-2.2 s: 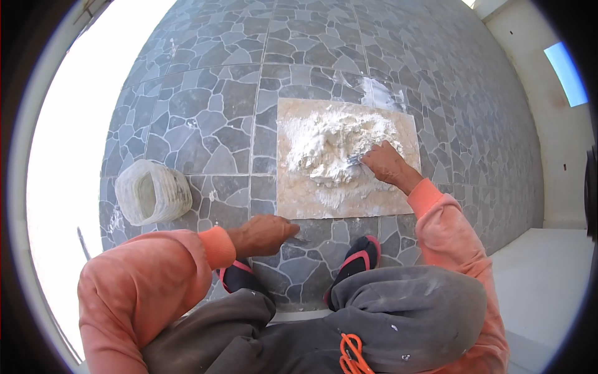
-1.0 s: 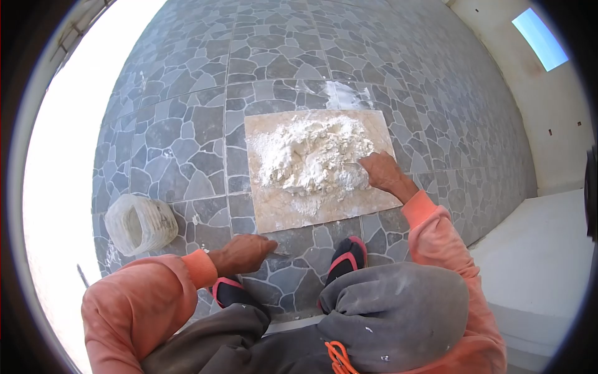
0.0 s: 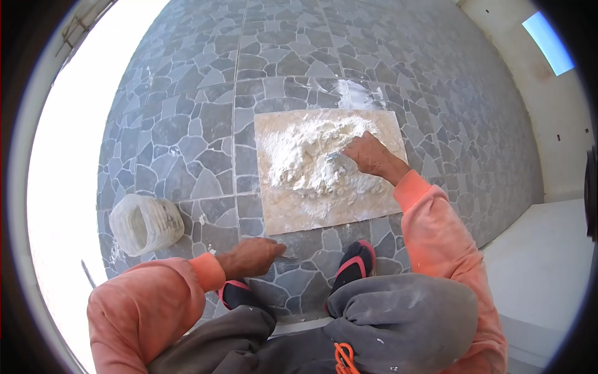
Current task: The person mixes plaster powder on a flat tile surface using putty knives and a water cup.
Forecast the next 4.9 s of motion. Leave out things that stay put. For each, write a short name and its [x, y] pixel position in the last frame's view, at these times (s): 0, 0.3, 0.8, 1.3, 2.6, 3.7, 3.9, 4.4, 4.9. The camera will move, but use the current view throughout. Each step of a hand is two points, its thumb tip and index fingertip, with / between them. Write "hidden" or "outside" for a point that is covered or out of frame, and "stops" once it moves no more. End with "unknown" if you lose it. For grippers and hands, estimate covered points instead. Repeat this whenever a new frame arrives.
gray rounded-corner putty scraper: [286, 256] [287, 256] [286, 252] [279, 251] [285, 252] [256, 209] [249, 208] [254, 222] [257, 225]
dark blue steel putty scraper: [336, 155] [355, 168] [318, 151] [345, 135] [323, 169] [392, 170] [374, 171] [382, 167] [372, 168]
left hand: [273, 257]/[272, 255] [267, 257]/[273, 254] [273, 252]/[272, 250] [265, 253]/[265, 251] [266, 254]/[271, 250] [246, 211]/[242, 204] [238, 210]/[233, 204] [245, 224]/[234, 228] [250, 226]/[239, 226]
right hand: [355, 156]/[349, 158] [369, 167]/[370, 169] [334, 150]/[335, 154] [360, 136]/[354, 139] [338, 169]/[339, 172] [398, 175]/[397, 170] [385, 184]/[384, 180] [384, 175]/[386, 174] [373, 155]/[374, 160]

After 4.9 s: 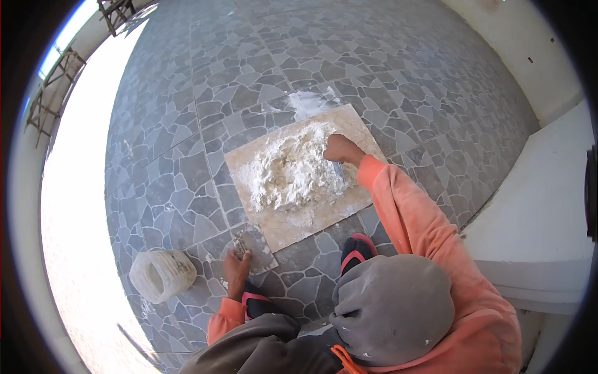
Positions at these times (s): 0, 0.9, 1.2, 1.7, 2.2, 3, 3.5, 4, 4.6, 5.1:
translucent plastic water jug: [163, 275] [163, 275] [163, 273] [163, 272] [163, 272] [233, 223] [273, 209] [268, 188] [264, 164] [267, 167]
dark blue steel putty scraper: [336, 165] [318, 170] [322, 143] [334, 133] [348, 105] [350, 121] [356, 120] stops
left hand: [248, 252]/[239, 254] [172, 287]/[155, 283] [173, 290]/[160, 283] [174, 287]/[165, 285] [173, 288]/[167, 294] [228, 263]/[217, 253] [280, 232]/[262, 220] [283, 212]/[264, 199] [280, 180]/[265, 164] [285, 181]/[272, 165]
right hand: [332, 154]/[336, 157] [334, 172]/[328, 170] [332, 149]/[327, 148] [352, 131]/[345, 129] [362, 109]/[354, 106] [355, 116]/[346, 114] [363, 116]/[354, 113] [366, 120]/[358, 116] stops

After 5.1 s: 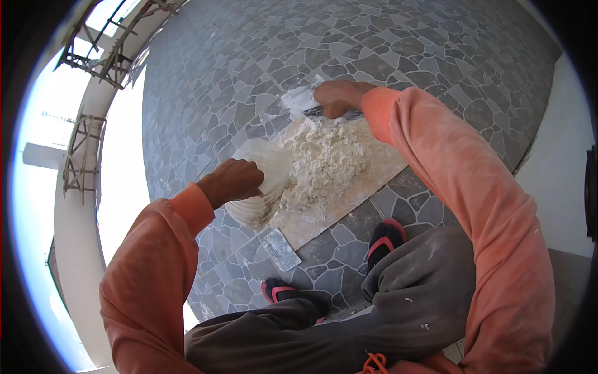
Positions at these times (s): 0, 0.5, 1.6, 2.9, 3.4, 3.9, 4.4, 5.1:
translucent plastic water jug: [260, 181] [262, 181] [251, 186] [264, 181] [272, 180] [276, 185] [271, 184] [222, 204]
left hand: [261, 197]/[247, 186] [264, 198]/[253, 185] [250, 202]/[239, 191] [266, 197]/[257, 185] [272, 199]/[263, 188] [273, 203]/[268, 194] [267, 203]/[261, 192] [219, 219]/[209, 222]

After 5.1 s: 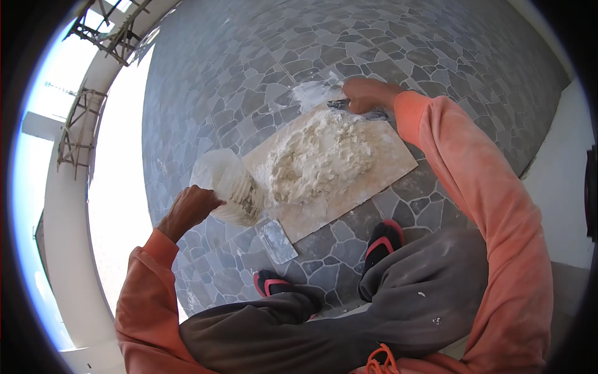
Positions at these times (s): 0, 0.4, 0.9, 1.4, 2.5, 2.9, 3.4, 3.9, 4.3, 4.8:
translucent plastic water jug: [227, 187] [191, 238] [188, 278] [182, 270] stops
gray rounded-corner putty scraper: [277, 241] [277, 241] [277, 241] [277, 241] [309, 145] [321, 141] [303, 154] [306, 153] [297, 141] [277, 150]
dark blue steel putty scraper: [352, 108] [352, 112] [339, 97] [314, 142] [332, 156] [330, 152] [334, 142] [326, 142] [306, 139] [338, 89]
left hand: [222, 203]/[210, 205] [189, 250]/[184, 255] [190, 291]/[187, 297] [229, 254]/[222, 252] [301, 137]/[295, 137] [312, 135]/[305, 137] [285, 161]/[289, 155] [283, 164]/[285, 158] [281, 150]/[280, 146] [265, 150]/[265, 148]
right hand: [355, 103]/[354, 101] [353, 105]/[351, 102] [338, 93]/[334, 91] [310, 134]/[311, 129] [332, 155]/[328, 153] [333, 148]/[331, 146] [359, 146]/[346, 136] [344, 140]/[331, 138] [319, 134]/[316, 132] [338, 80]/[335, 78]

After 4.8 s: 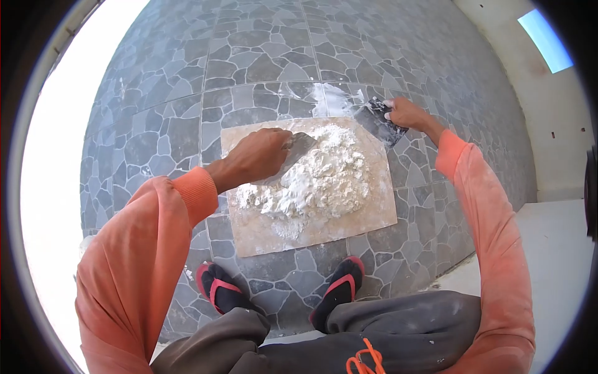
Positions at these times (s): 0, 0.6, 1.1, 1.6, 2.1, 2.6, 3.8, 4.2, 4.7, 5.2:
gray rounded-corner putty scraper: [290, 154] [259, 185] [276, 183] [269, 185] [257, 199] [283, 193] [344, 167] [319, 156] [296, 160] [325, 183]
dark blue steel putty scraper: [379, 122] [344, 130] [324, 149] [350, 122] [323, 122] [335, 157] [355, 172] [378, 177] [366, 213] [352, 210]
left hand: [283, 150]/[282, 146] [255, 178]/[246, 178] [271, 176]/[265, 175] [263, 175]/[255, 175] [251, 191]/[246, 186] [278, 184]/[271, 181] [345, 155]/[335, 151] [324, 143]/[315, 132] [301, 148]/[294, 136] [334, 175]/[324, 165]
right hand: [388, 116]/[382, 110] [345, 125]/[340, 121] [341, 163]/[336, 156] [361, 116]/[354, 109] [325, 119]/[318, 115] [357, 163]/[349, 154] [358, 165]/[357, 163] [391, 176]/[385, 170] [375, 217]/[374, 209] [357, 210]/[356, 202]

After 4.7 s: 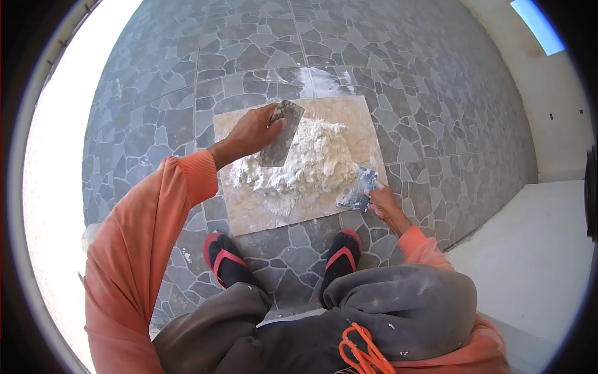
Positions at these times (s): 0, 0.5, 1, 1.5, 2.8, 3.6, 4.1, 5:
gray rounded-corner putty scraper: [281, 134] [310, 154] [310, 159] [269, 132] [299, 151] [286, 157] [310, 149] [307, 147]
dark blue steel putty scraper: [358, 188] [341, 182] [331, 172] [330, 199] [330, 209] [293, 187] [312, 172] [331, 163]
left hand: [283, 121]/[278, 111] [315, 143]/[307, 136] [315, 149]/[310, 139] [274, 117]/[267, 113] [299, 148]/[301, 137] [296, 149]/[296, 138] [308, 148]/[308, 141] [314, 136]/[303, 132]
right hand: [367, 191]/[365, 184] [346, 182]/[344, 174] [341, 175]/[339, 169] [337, 200]/[340, 196] [337, 212]/[337, 206] [299, 188]/[297, 180] [323, 175]/[319, 166] [342, 165]/[338, 156]

